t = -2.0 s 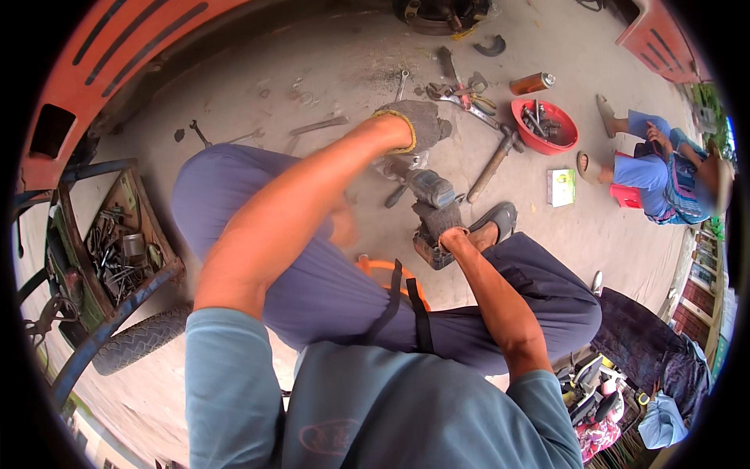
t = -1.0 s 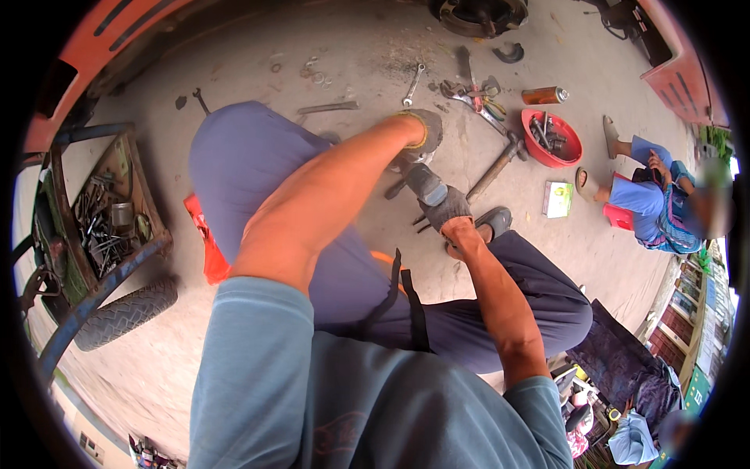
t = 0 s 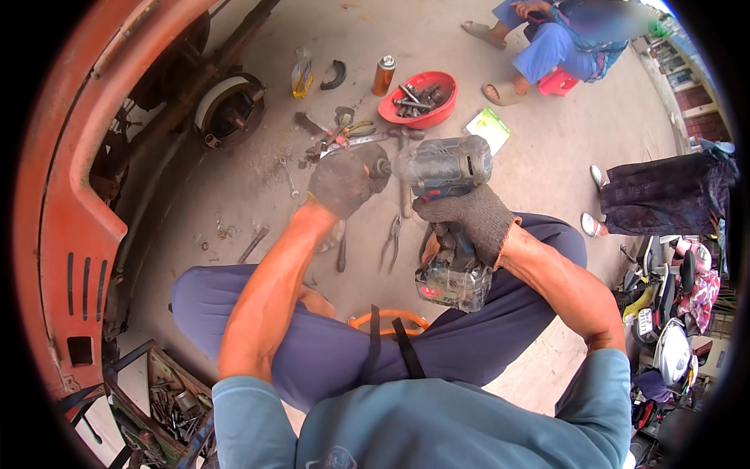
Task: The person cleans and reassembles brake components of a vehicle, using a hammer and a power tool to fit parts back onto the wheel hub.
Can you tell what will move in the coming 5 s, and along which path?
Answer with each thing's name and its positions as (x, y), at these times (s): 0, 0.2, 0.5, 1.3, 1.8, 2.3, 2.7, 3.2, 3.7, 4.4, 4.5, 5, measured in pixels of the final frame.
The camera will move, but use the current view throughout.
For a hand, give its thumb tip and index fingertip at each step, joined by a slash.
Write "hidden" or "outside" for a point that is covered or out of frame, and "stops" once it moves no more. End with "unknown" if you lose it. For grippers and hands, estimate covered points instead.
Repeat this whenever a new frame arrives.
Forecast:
cordless impact wrench: (451, 205) (503, 166) (558, 136) (517, 131) (496, 152) (484, 142) (486, 146) (479, 146) (485, 140) (478, 143) (490, 137) (505, 152)
left hand: (375, 179)/(375, 162) (349, 163)/(337, 157) (369, 191)/(364, 190) (327, 226)/(323, 218) (327, 218)/(322, 213) (324, 221)/(318, 214) (330, 219)/(323, 209) (353, 204)/(345, 193) (355, 202)/(346, 189) (337, 219)/(327, 204) (325, 224)/(314, 209) (314, 232)/(309, 222)
right hand: (430, 210)/(435, 215) (486, 161)/(478, 158) (560, 105)/(547, 99) (509, 95)/(510, 102) (500, 118)/(495, 123) (488, 109)/(482, 112) (487, 109)/(481, 119) (479, 112)/(473, 116) (485, 105)/(480, 111) (479, 111)/(472, 115) (498, 98)/(492, 102) (526, 112)/(525, 113)

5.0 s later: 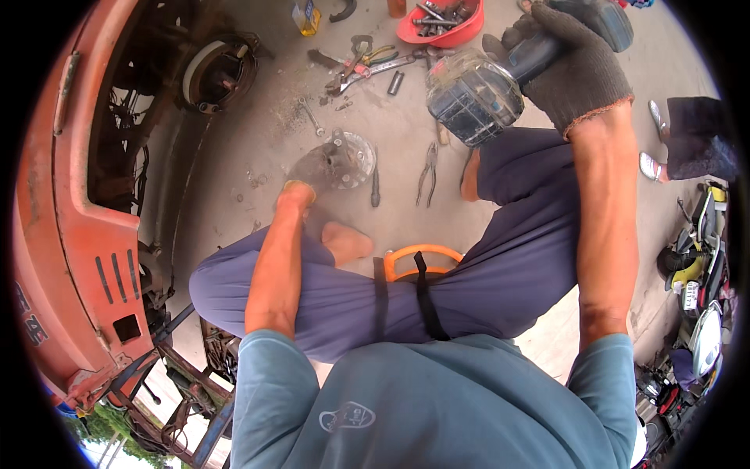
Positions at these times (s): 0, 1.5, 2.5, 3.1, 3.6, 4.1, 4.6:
cordless impact wrench: (527, 61) (423, 114) (410, 100) (472, 114) (479, 140) (442, 176) (427, 159)
large dark impact socket: hidden (306, 86) (297, 58) (382, 63) (399, 106) (393, 153) (391, 152)
left hand: (337, 168)/(332, 158) (281, 84)/(307, 77) (276, 92)/(310, 93) (355, 162)/(346, 132) (375, 145)/(342, 133) (370, 149)/(369, 138) (367, 145)/(366, 136)
right hand: (547, 8)/(546, 9) (394, 139)/(382, 117) (393, 134)/(383, 104) (454, 122)/(448, 107) (461, 156)/(455, 141) (427, 185)/(426, 176) (422, 168)/(429, 162)

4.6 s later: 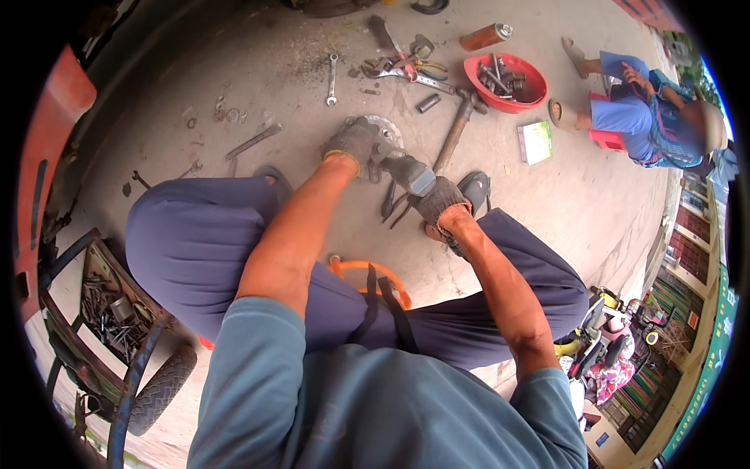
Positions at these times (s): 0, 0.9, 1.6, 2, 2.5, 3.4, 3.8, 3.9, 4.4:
cordless impact wrench: (420, 190) (431, 204) (446, 206) (433, 206) (412, 211) (419, 201) (428, 207) (432, 207) (428, 201)
large dark impact socket: (388, 164) (394, 165) (424, 158) (401, 158) (383, 170) (384, 165) (390, 164) (397, 163) (426, 158)
left hand: (370, 145)/(370, 134) (375, 146)/(378, 132) (379, 168)/(372, 148) (362, 132)/(348, 135) (380, 148)/(374, 133) (379, 153)/(373, 141) (377, 136)/(365, 132) (375, 128)/(361, 125) (367, 124)/(360, 116)
right hand: (413, 197)/(418, 193) (416, 206)/(420, 198) (431, 197)/(436, 198) (417, 202)/(418, 200) (395, 209)/(396, 213) (401, 199)/(405, 193) (411, 209)/(414, 202) (414, 209)/(417, 201) (421, 188)/(421, 187)

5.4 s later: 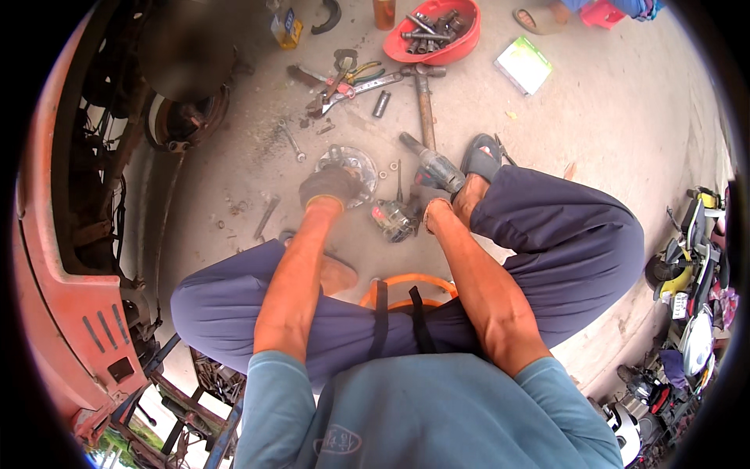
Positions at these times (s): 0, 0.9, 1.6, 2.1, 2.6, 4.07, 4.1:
cordless impact wrench: (422, 193) (405, 198) stops
round metal brake drum: (347, 175) (347, 175) (344, 177) (344, 180) (347, 179) (321, 155) (323, 154)
flat metal hub puller: (342, 171) (380, 183) (404, 151) (412, 137) (404, 117) (389, 135) (389, 135)
left hand: (359, 187)/(333, 172) (371, 188)/(358, 188) (331, 181)/(323, 197) (338, 182)/(341, 193) (336, 184)/(337, 195) (330, 190)/(299, 136) (328, 193)/(299, 137)
right hand: (413, 189)/(415, 198) (389, 166)/(364, 182) (416, 159)/(413, 145) (434, 137)/(423, 132) (416, 128)/(428, 121) (357, 103)/(313, 108) (363, 106)/(319, 110)

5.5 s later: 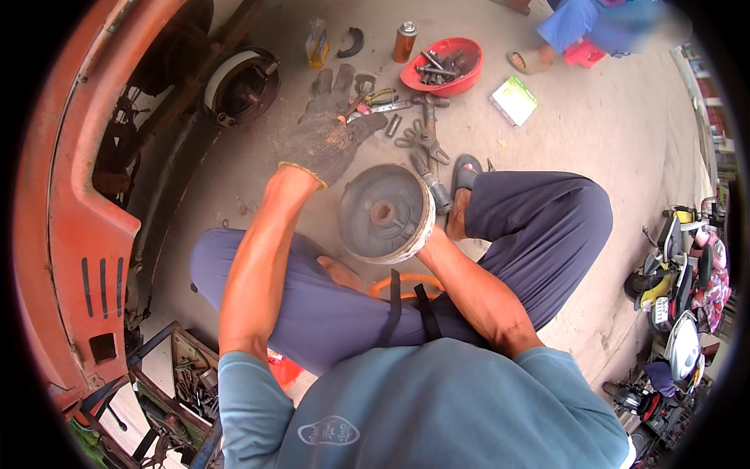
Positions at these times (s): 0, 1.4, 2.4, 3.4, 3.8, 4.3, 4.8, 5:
round metal brake drum: (386, 213) (395, 193) hidden (406, 185) hidden hidden hidden hidden
left hand: (360, 128)/(363, 109) (277, 168)/(268, 165) (283, 176)/(276, 168) (252, 104)/(292, 107) (310, 126)/(318, 139) (310, 128)/(318, 147) (281, 123)/(289, 137) (310, 179)/(300, 186)
right hand: (398, 187)/(381, 181) (405, 174)/(388, 162) unknown

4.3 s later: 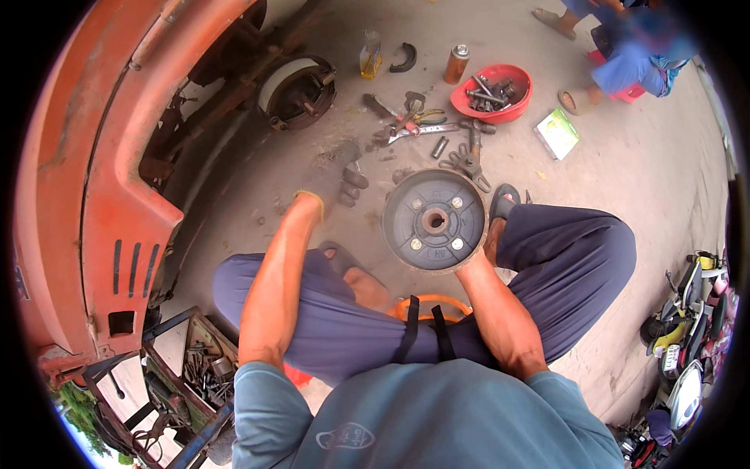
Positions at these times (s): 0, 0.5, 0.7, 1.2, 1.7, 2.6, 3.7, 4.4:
round metal brake drum: hidden hidden hidden hidden hidden (322, 122) (302, 103) (295, 101)
left hand: (355, 144)/(360, 163) (326, 134)/(331, 148) (348, 192)/(338, 197) (297, 100)/(331, 111) (313, 139)/(316, 155) (297, 142)/(295, 132) (263, 126)/(270, 119) (295, 136)/(283, 115)

